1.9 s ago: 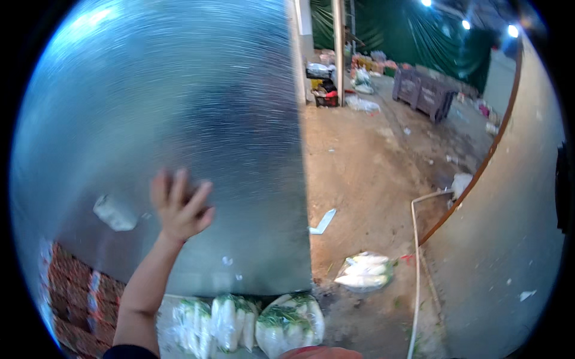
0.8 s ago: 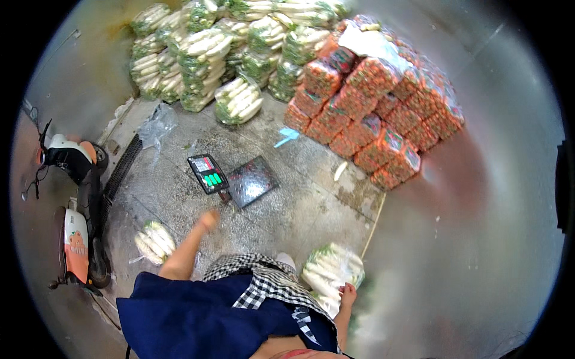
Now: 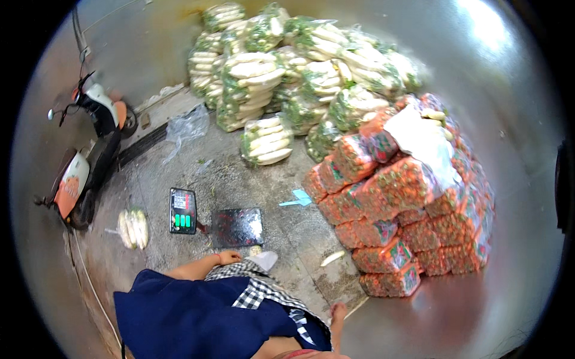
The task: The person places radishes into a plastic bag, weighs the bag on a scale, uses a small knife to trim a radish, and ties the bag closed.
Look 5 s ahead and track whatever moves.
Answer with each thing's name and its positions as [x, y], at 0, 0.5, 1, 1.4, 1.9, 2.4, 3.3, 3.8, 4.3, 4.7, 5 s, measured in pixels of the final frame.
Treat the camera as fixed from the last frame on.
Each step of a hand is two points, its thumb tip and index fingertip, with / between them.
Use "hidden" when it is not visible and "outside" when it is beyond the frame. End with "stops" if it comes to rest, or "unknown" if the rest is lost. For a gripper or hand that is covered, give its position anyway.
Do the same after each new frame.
digital platform scale: [226, 228] [227, 221] [229, 210] [229, 178] [214, 165] [212, 162] [227, 153] stops
clear plastic bag: [422, 142] [422, 142] [422, 142] [422, 142] [422, 142] [422, 142] [422, 142] [422, 142] [417, 142] [416, 132] [386, 84]
left hand: [239, 259]/[240, 258] [216, 231]/[214, 229] [208, 221]/[207, 221] [207, 185]/[203, 184] [191, 172]/[192, 172] [190, 164]/[192, 163] [244, 160]/[243, 162] [252, 133]/[252, 136] [277, 114]/[278, 115] [297, 147]/[297, 150] [323, 107]/[328, 113]
right hand: [337, 302]/[334, 304] [326, 304]/[325, 306] [336, 226]/[333, 229] [319, 194]/[317, 196] [292, 217]/[290, 221] [260, 211]/[259, 211] [344, 137]/[344, 138] [396, 129]/[399, 132] [419, 138]/[417, 140] [426, 124]/[425, 127] [372, 95]/[371, 94]

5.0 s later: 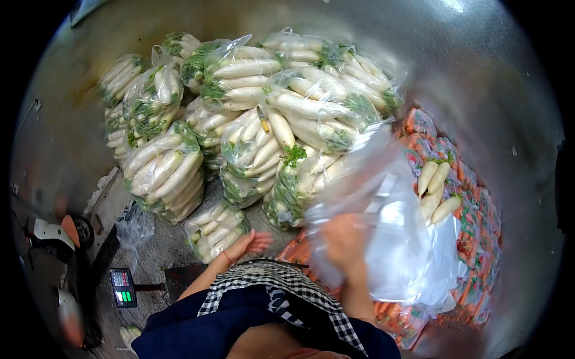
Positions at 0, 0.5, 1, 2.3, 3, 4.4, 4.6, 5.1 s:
clear plastic bag: [359, 202] [246, 216] [186, 244] [234, 279] [194, 278] [216, 348] [203, 353] outside
left hand: [254, 236]/[266, 236] [226, 214]/[233, 206] [166, 256]/[173, 241] [198, 328]/[192, 324] [179, 337]/[178, 331] outside/[235, 358] outside outside
right hand: [330, 242]/[328, 238] [293, 231]/[289, 225] [244, 210]/[235, 207] [254, 254]/[253, 254] [184, 280]/[184, 279] [131, 272]/[131, 264] [157, 282]/[160, 280] [118, 357]/outside

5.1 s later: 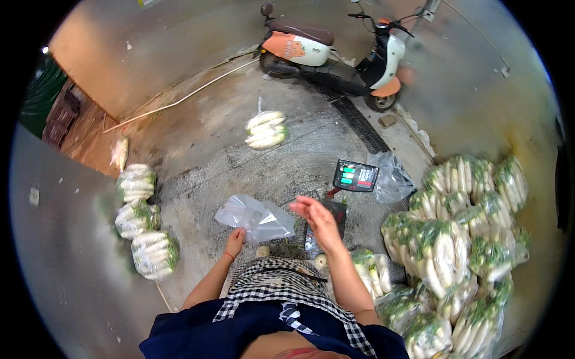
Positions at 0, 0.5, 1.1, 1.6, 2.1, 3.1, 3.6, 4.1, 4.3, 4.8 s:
clear plastic bag: [255, 218] [259, 215] [282, 227] [276, 231] [272, 211] [277, 207] [299, 248] [307, 237] [310, 238] [298, 247]
left hand: [245, 231]/[247, 234] [255, 225]/[258, 226] [269, 231]/[271, 234] [270, 233]/[271, 233] [262, 221]/[262, 216] [260, 219]/[268, 210] [286, 240]/[291, 238] [221, 204]/[227, 204] [231, 213]/[218, 207] [268, 210]/[271, 205]

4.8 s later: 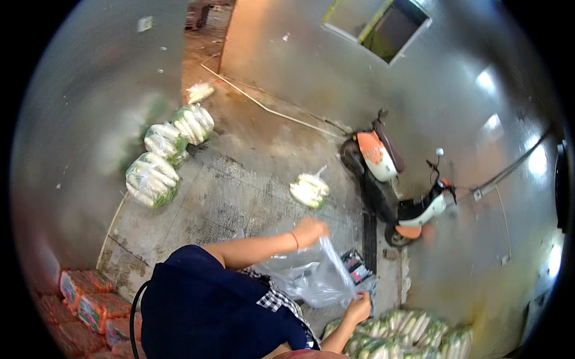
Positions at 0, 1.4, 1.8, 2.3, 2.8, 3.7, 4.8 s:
clear plastic bag: [310, 274] [314, 293] [270, 299] [274, 343] [240, 344] [264, 342] [273, 335]
large bag of white radishes: [358, 355] [358, 355] [358, 355] [358, 355] outside [291, 348] [291, 348]
white radish: hidden hidden hidden hidden hidden [287, 352] outside
left hand: [319, 234]/[323, 233] [268, 248]/[275, 246] [284, 239]/[284, 244] [323, 291]/[320, 305] [247, 333]/[244, 332] [264, 336]/[265, 340] [279, 330]/[286, 331]
right hand: [362, 300]/[362, 298] [316, 345]/[321, 342] [255, 352]/[255, 347] outside [289, 355]/[289, 355] [288, 342]/[295, 341] outside

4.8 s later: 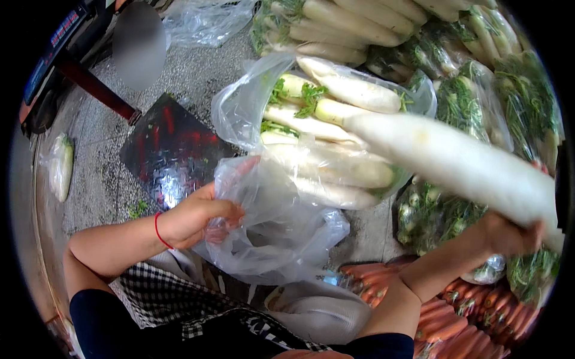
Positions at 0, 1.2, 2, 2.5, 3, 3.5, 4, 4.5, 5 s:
clear plastic bag: [270, 229] [261, 255] [267, 224] [261, 236] [252, 234] [222, 222] [278, 226] [275, 235] [248, 237]
white radish: [458, 166] [280, 258] [284, 232] stops
white radish: [334, 164] [334, 164] [334, 164] [336, 165] [444, 151] [286, 222] [280, 252] stops
white radish: [346, 114] [346, 114] [346, 114] [346, 114] [346, 114] [346, 114] [346, 114] [358, 124] [406, 142]
left hand: [237, 214]/[249, 171] [184, 247]/[208, 185] [189, 187]/[197, 155] [147, 203]/[171, 189] [159, 213]/[179, 179] [147, 176]/[195, 161] [184, 201]/[218, 196] [181, 221]/[212, 189] [187, 232]/[204, 189]
right hand: [536, 218]/[538, 167] [288, 263]/[275, 258] [313, 181]/[305, 174] [296, 170]/[292, 145] [443, 156]/[466, 132] [289, 263]/[288, 210] [328, 131]/[329, 119] [337, 140]/[346, 109] [405, 153]/[426, 116]

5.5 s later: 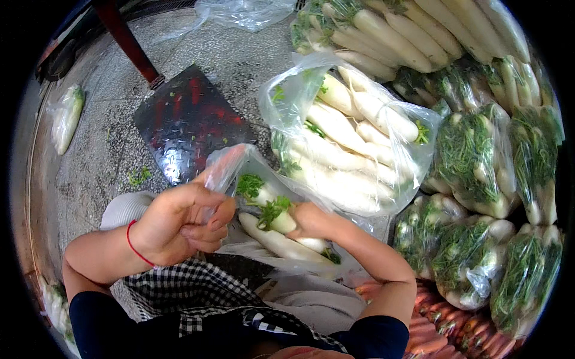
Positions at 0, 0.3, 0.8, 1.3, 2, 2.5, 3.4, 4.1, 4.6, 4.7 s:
clear plastic bag: [279, 215] [302, 219] [294, 218] [280, 206] [314, 215] [299, 212] [321, 216] [286, 178] [320, 216] [319, 218]
white radish: [287, 222] [301, 192] [301, 192] [301, 192] hidden hidden hidden hidden hidden hidden
white radish: [386, 117] [386, 117] [380, 118] [340, 215] [308, 221] stops
white radish: [337, 128] [337, 128] [337, 128] [337, 128] [334, 130] [465, 207] [310, 229] stops
white radish: [394, 159] [394, 159] [394, 159] [394, 159] [394, 159] [394, 159] [395, 158] [376, 231] hidden hidden
left hand: [219, 199]/[243, 184] [229, 212]/[249, 163] [223, 220]/[239, 165] [229, 216]/[252, 147] [221, 225]/[251, 147] [235, 220]/[263, 144] [222, 217]/[253, 146] [234, 200]/[261, 139] [228, 213]/[260, 154] [225, 215]/[258, 154]
right hand: [292, 219]/[287, 206] [363, 135]/[363, 127] [372, 128]/[385, 108] [346, 248]/[329, 199] [340, 152]/[349, 128] [433, 209]/[445, 180] [370, 150]/[362, 141] [411, 257]/[427, 209] [378, 129]/[376, 113] [380, 136]/[380, 119]

